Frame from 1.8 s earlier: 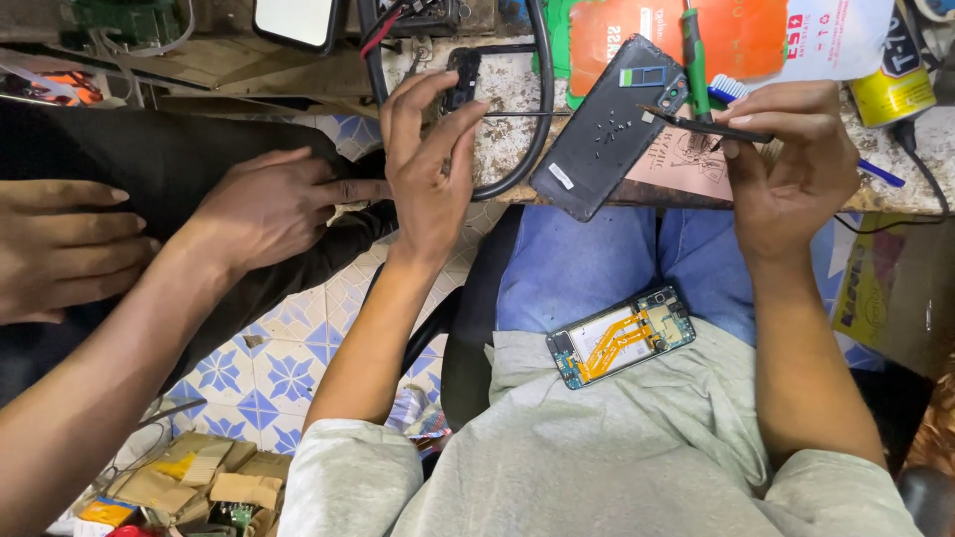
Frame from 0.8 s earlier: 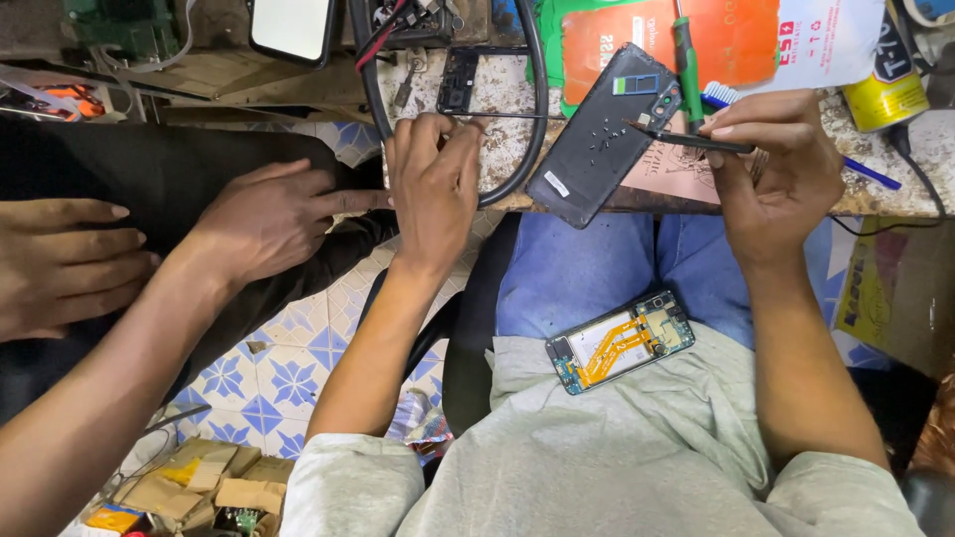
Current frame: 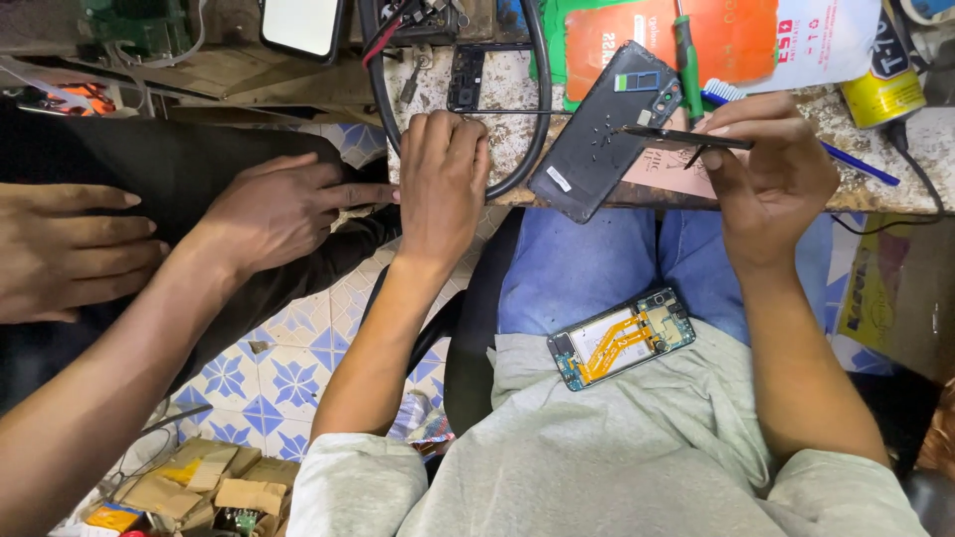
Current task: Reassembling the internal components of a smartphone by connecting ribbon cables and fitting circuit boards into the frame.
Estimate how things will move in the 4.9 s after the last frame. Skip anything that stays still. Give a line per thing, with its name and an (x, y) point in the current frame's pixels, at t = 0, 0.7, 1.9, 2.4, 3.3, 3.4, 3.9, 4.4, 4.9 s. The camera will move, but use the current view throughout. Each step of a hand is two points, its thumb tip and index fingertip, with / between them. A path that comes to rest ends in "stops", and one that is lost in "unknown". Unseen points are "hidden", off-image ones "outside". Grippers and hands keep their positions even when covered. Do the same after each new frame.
black motherboard cover plate: (686, 139) (675, 148) (596, 217) (634, 195) (592, 188) (590, 186) (568, 214) (574, 229) (566, 243)
left hand: (481, 143)/(478, 133) (478, 143)/(481, 140) (553, 218)/(568, 197) (516, 187)/(518, 179) (560, 221)/(566, 206) (563, 227)/(570, 210) (540, 201)/(553, 202) (562, 219)/(560, 217) (566, 221)/(539, 229)
right hand: (709, 151)/(723, 138) (696, 157)/(712, 147) (617, 213)/(626, 179) (662, 195)/(680, 203) (571, 235)/(578, 211) (573, 228)/(577, 212) (603, 208)/(612, 197) (611, 189)/(623, 182) (588, 215)/(592, 210)

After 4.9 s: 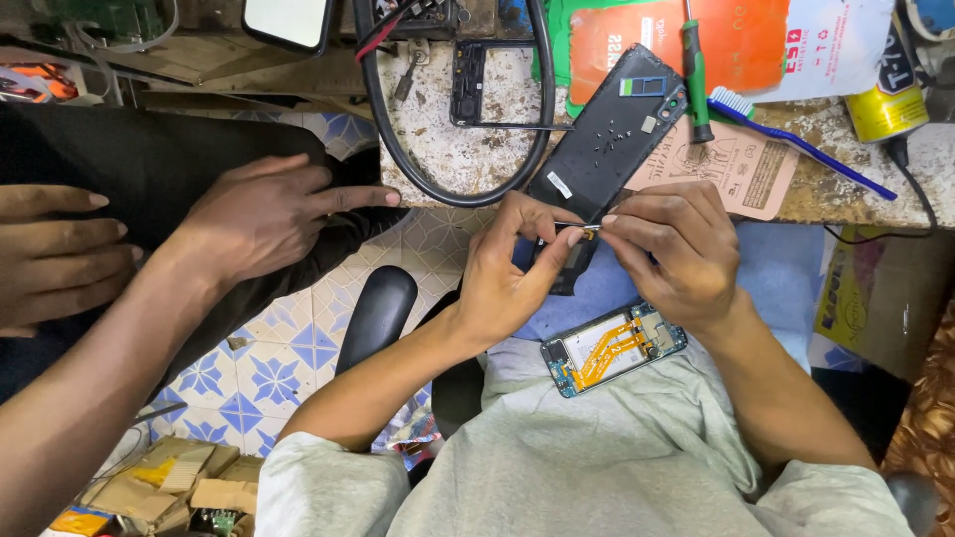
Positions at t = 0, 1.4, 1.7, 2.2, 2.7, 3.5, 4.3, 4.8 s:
black motherboard cover plate: (575, 254) (578, 250) (580, 249) (581, 249) (583, 250) (589, 252) stops
left hand: (576, 231)/(548, 238) (580, 241)/(590, 231) (582, 242)/(590, 228) (582, 243)/(586, 223) (577, 241)/(580, 218) (581, 245)/(591, 229) stops
right hand: (598, 225)/(603, 220) (595, 231)/(600, 221) (597, 229)/(599, 222) (601, 232)/(605, 228) (617, 228)/(620, 225) (626, 229)/(622, 224) (626, 240)/(622, 233) (615, 236)/(609, 227)

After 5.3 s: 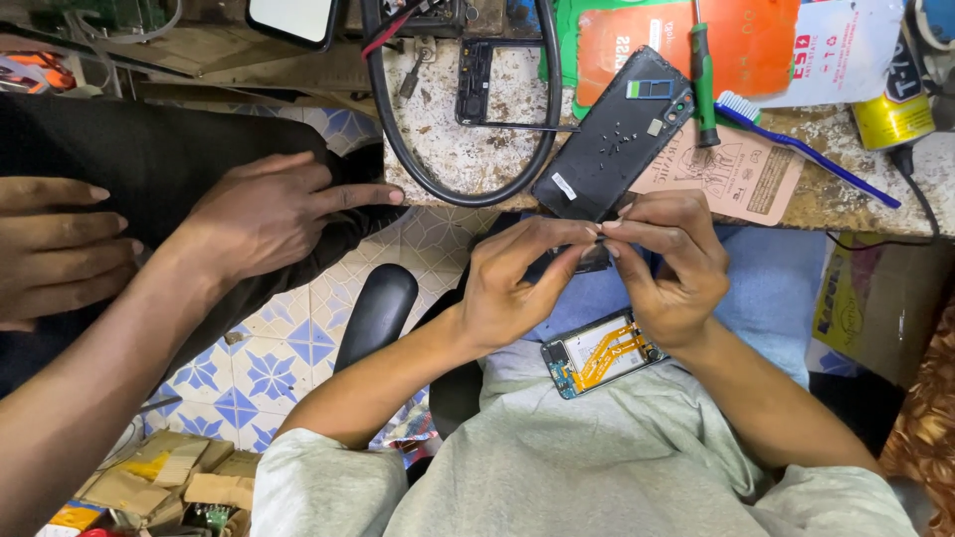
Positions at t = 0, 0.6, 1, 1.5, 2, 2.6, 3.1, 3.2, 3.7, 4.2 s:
left hand: (586, 245)/(597, 232) (593, 246)/(602, 222) (592, 247)/(602, 226) (588, 243)/(601, 225) (583, 239)/(601, 215) (584, 232)/(596, 214) (578, 225)/(594, 205) (577, 223)/(596, 204) (584, 225)/(599, 207) (581, 231)/(593, 219)
right hand: (607, 235)/(608, 223) (612, 227)/(611, 218) (611, 230)/(610, 217) (601, 229)/(604, 220) (604, 227)/(611, 217) (604, 226)/(612, 211) (620, 210)/(615, 204) (619, 214)/(615, 208) (619, 218)/(613, 215) (615, 221)/(613, 215)

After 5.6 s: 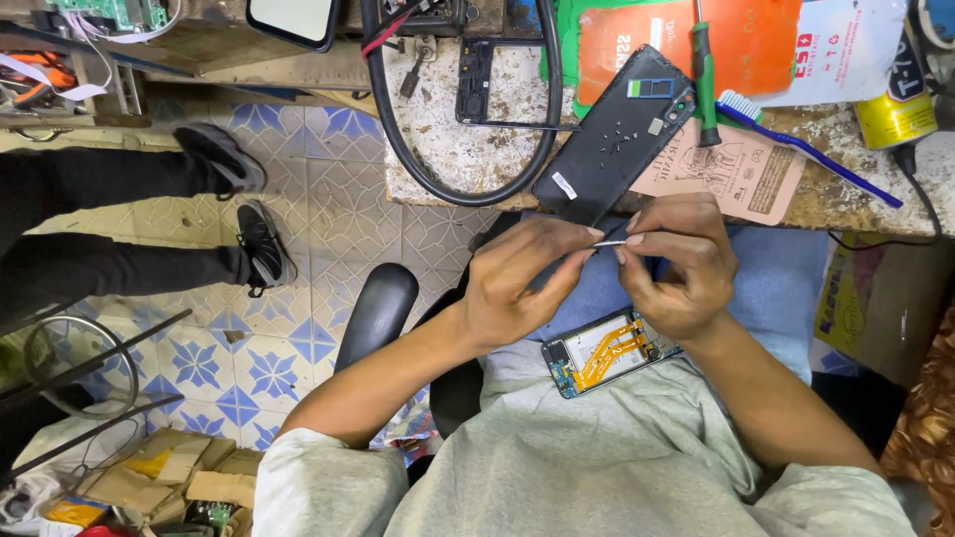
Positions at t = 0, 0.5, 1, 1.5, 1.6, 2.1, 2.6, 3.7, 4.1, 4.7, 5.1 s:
opened smartphone with orange ribbon cables: (613, 349) (613, 349) (613, 349) (613, 349) (613, 349) (613, 349) (613, 349) (613, 349) (613, 349) (621, 371) (613, 372)
black motherboard cover plate: (600, 248) (600, 247) (600, 252) (599, 263) (599, 265) (593, 272) (599, 286) (650, 338) (667, 341) (687, 304) (785, 332)
left hand: (591, 249)/(602, 238) (591, 248)/(601, 240) (592, 249)/(599, 238) (593, 258)/(602, 249) (594, 261)/(600, 252) (592, 244)/(594, 233) (598, 261)/(599, 248) (620, 373)/(659, 361) (639, 336)/(685, 315) (658, 339)/(638, 312) (662, 344)/(643, 334)
right hand: (618, 243)/(631, 238) (618, 243)/(624, 239) (618, 244)/(618, 228) (615, 248)/(613, 240) (614, 252)/(612, 241) (624, 249)/(620, 221) (682, 262)/(658, 222) (634, 301)/(615, 283) (677, 283)/(659, 247) (730, 294)/(731, 266) (784, 321)/(761, 291)

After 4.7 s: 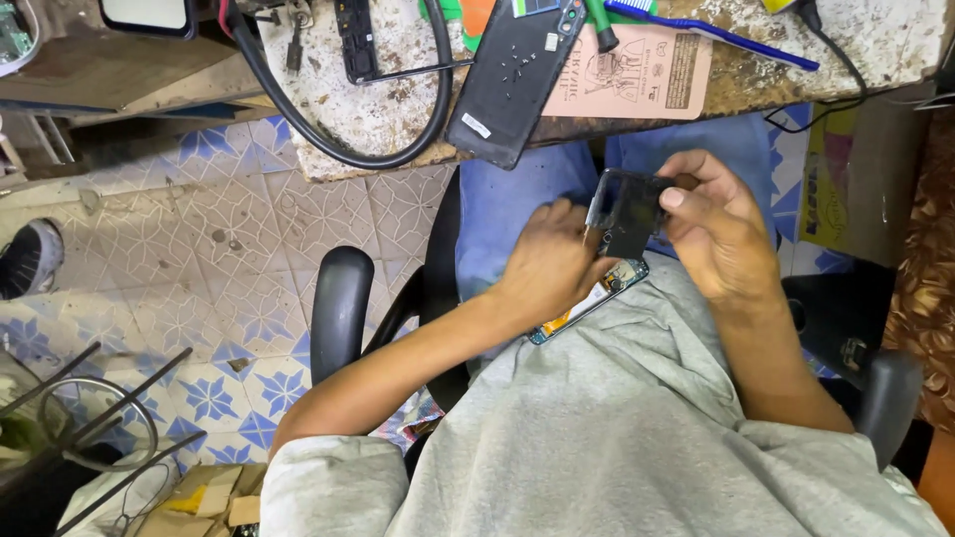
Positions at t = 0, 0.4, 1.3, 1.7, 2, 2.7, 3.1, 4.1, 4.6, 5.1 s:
opened smartphone with orange ribbon cables: (588, 301) (578, 303) (574, 276) (561, 257) (564, 263) (566, 259) (574, 255) (590, 242) (589, 241) (581, 240)
black motherboard cover plate: (628, 215) (716, 214) (731, 230) (609, 217) (585, 224) (581, 219) (585, 214) (595, 202) stops
left hand: (614, 260)/(591, 237) (613, 262)/(596, 257) (612, 220)/(608, 209) (538, 173)/(609, 203) (530, 179)/(604, 221) (549, 196)/(602, 219) (555, 190)/(597, 200) (560, 203)/(590, 176) (558, 192)/(585, 166) (545, 195)/(573, 170)
right hand: (666, 194)/(664, 166) (713, 203)/(685, 178) (717, 214)/(691, 195) (648, 202)/(651, 179) (615, 198)/(620, 184) (606, 189)/(612, 175) (607, 185)/(614, 163) (632, 165)/(616, 162) (640, 173)/(613, 160) (648, 187)/(621, 180)

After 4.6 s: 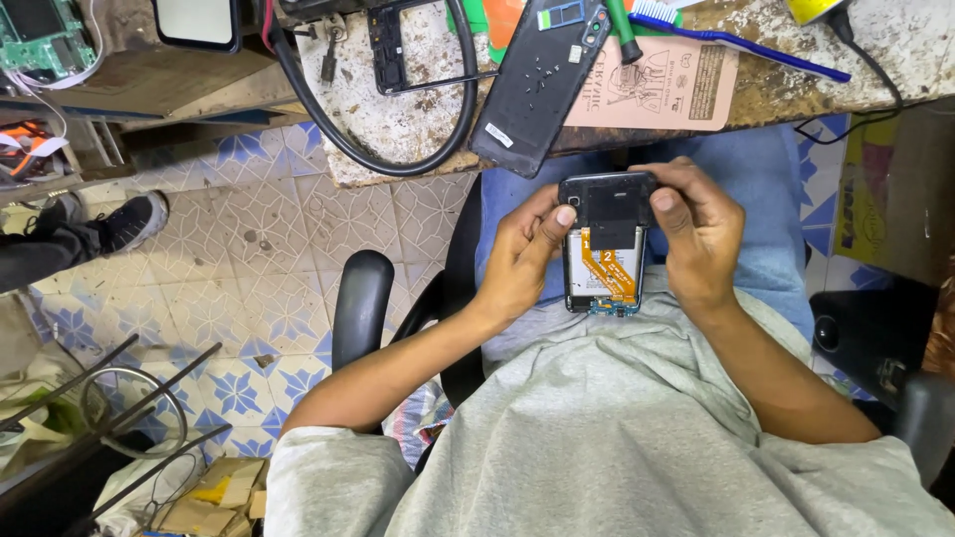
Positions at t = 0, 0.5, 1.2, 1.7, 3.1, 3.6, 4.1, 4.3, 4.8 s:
opened smartphone with orange ribbon cables: (607, 249) (600, 248) (594, 245) (589, 249) (589, 297) (591, 299) (592, 300) (590, 305) (570, 255)
black motherboard cover plate: (610, 206) (608, 211) (604, 206) (596, 206) (620, 280) (619, 279) (620, 282) (621, 287) (601, 207)
black plastic frame with speaker section: (397, 46) (397, 46) (397, 46) (397, 46) (397, 46) (397, 46) (397, 46) (374, 59) (624, 225)
left hand: (577, 200)/(605, 175) (565, 203)/(592, 179) (565, 217)/(600, 195) (564, 214)/(590, 180) (617, 259)/(613, 268) (611, 261)/(589, 266) (612, 269)/(591, 258) (612, 274)/(596, 267) (579, 208)/(582, 213)
right hand: (660, 182)/(633, 169) (668, 196)/(642, 189) (659, 153)/(640, 192) (646, 151)/(627, 187) (519, 51)/(524, 55) (525, 87)/(537, 77) (460, 62)/(473, 70) (467, 58)/(471, 51) (738, 163)/(743, 130)

